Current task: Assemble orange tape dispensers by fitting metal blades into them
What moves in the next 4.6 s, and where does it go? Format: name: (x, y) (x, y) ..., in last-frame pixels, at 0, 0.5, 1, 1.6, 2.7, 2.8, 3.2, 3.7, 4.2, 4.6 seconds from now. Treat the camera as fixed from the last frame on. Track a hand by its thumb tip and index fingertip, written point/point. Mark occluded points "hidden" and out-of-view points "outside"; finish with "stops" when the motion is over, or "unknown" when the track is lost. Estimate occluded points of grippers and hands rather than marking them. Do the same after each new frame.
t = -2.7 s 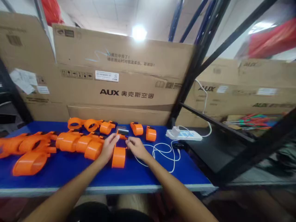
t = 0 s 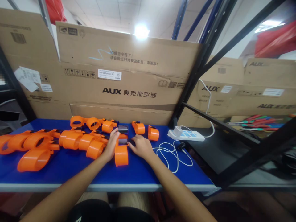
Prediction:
orange tape dispenser: (121, 152) (123, 150) (124, 153) (124, 158) (123, 155) (123, 155) (123, 158) (122, 158) (123, 159) (118, 160)
left hand: (118, 132)/(119, 128) (120, 131)/(121, 128) (121, 133)/(121, 135) (125, 138)/(125, 139) (122, 134)/(123, 135) (123, 135)/(123, 135) (124, 136)/(124, 137) stops
right hand: (130, 142)/(133, 142) (128, 142)/(130, 143) (131, 137)/(130, 136) (128, 142)/(128, 135) (129, 142)/(126, 133) (129, 142)/(127, 133) (130, 144)/(127, 131) (129, 146)/(126, 133) (128, 143)/(126, 134) (132, 139)/(128, 136)

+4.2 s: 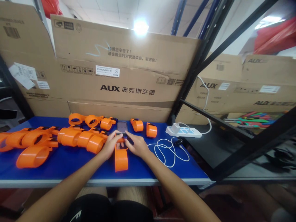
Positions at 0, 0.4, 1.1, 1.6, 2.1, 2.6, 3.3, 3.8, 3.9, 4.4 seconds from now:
black plastic blade cover: hidden (123, 135) (120, 132) (120, 132) (120, 132) (121, 133) (123, 134) (125, 134) (126, 133) (130, 141)
left hand: (122, 134)/(122, 136) (121, 134)/(123, 135) (119, 131)/(118, 133) (118, 132)/(118, 133) (118, 131)/(119, 133) (119, 131)/(120, 133) (122, 132)/(122, 133) (121, 132)/(123, 134) (117, 129)/(120, 135) (117, 129)/(120, 137)
right hand: (126, 140)/(125, 130) (131, 136)/(126, 133) (134, 132)/(133, 130) (133, 137)/(132, 137) (133, 139)/(132, 139) (133, 134)/(134, 133) (132, 134)/(130, 132) (129, 137)/(127, 133) (130, 136)/(129, 132) (128, 142)/(128, 140)

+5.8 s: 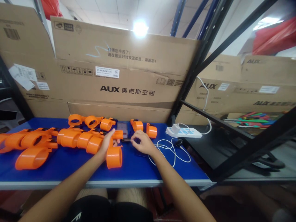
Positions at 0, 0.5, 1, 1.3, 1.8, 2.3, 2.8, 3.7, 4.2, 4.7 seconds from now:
orange tape dispenser: (115, 152) (119, 151) (122, 145) (129, 139) (128, 138) (117, 147) (107, 153) (93, 148) stops
orange tape dispenser: (95, 144) (95, 144) (95, 144) (95, 144) (95, 144) (98, 148) (102, 138) (129, 139) (123, 145) (123, 148)
small metal blade: (125, 139) (124, 146) stops
black plastic blade cover: hidden hidden hidden hidden hidden hidden hidden (136, 125) (124, 126) hidden
left hand: (115, 128)/(118, 140) (116, 128)/(120, 138) (114, 128)/(116, 131) (119, 131)/(122, 128) (108, 144)/(108, 134) (99, 147)/(105, 141) (100, 139)/(108, 130) (110, 137)/(110, 133) (118, 132)/(119, 128) (122, 129)/(122, 128)
right hand: (132, 139)/(133, 140) (130, 138)/(129, 138) (125, 157)/(121, 136) (132, 143)/(130, 131) (132, 143)/(131, 133) (121, 145)/(120, 144) (108, 143)/(106, 141) (135, 125)/(135, 123) (123, 128)/(123, 122) (125, 133)/(124, 131)

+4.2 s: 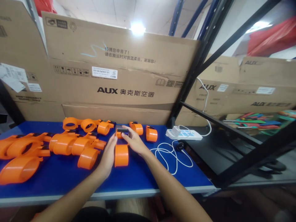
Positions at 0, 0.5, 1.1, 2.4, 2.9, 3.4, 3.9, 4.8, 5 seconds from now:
orange tape dispenser: (122, 151) (122, 155) (120, 154) (121, 155) (121, 155) (119, 154) (116, 156) (120, 159) (120, 159)
left hand: (116, 137)/(117, 132) (120, 134)/(120, 132) (119, 133)/(120, 131) (120, 134)/(120, 131) (120, 134)/(120, 131) (117, 132)/(118, 133) (118, 133)/(118, 133) (121, 135)/(121, 133) (122, 136)/(122, 135)
right hand: (122, 133)/(122, 126) (123, 138)/(123, 136) (126, 141)/(126, 144) (127, 141)/(130, 145) (127, 140)/(130, 145) (125, 141)/(125, 146) (144, 135)/(143, 132) (126, 141)/(127, 132) (127, 142)/(126, 132)

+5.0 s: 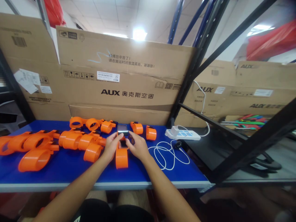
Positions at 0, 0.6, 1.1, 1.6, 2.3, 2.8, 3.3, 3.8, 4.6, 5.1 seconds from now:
orange tape dispenser: (122, 154) (122, 155) (121, 151) (124, 153) (122, 153) (122, 156) (119, 155) (119, 155) (121, 155) (114, 151)
black plastic blade cover: hidden hidden hidden hidden hidden hidden (123, 133) (123, 134) (126, 135) (125, 142)
left hand: (123, 134)/(124, 133) (123, 134)/(122, 135) (120, 131)/(118, 135) (123, 133)/(123, 134) (123, 133)/(122, 134) (124, 134)/(123, 135) (122, 132)/(121, 136) (123, 133)/(121, 136) (122, 133)/(121, 134) (111, 126)/(116, 133)
right hand: (128, 139)/(128, 130) (127, 139)/(125, 132) (128, 139)/(126, 130) (128, 140)/(126, 131) (127, 140)/(126, 131) (127, 140)/(125, 133) (138, 132)/(136, 135) (135, 136)/(134, 131) (128, 137)/(125, 133) (123, 144)/(122, 140)

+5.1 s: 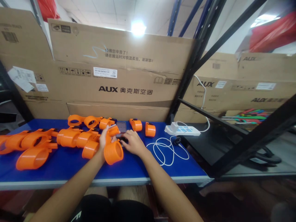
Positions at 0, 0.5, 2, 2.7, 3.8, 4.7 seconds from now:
orange tape dispenser: (84, 139) (84, 139) (84, 139) (84, 139) (85, 135) (85, 121)
left hand: (109, 123)/(114, 130) (115, 127)/(116, 133) (110, 125)/(111, 131) (109, 124)/(112, 131) (94, 133)/(93, 127) (92, 122)/(91, 118)
right hand: (122, 141)/(120, 137) (122, 135)/(122, 135) (123, 138)/(123, 140) (127, 134)/(122, 130) (117, 136)/(113, 140) unknown

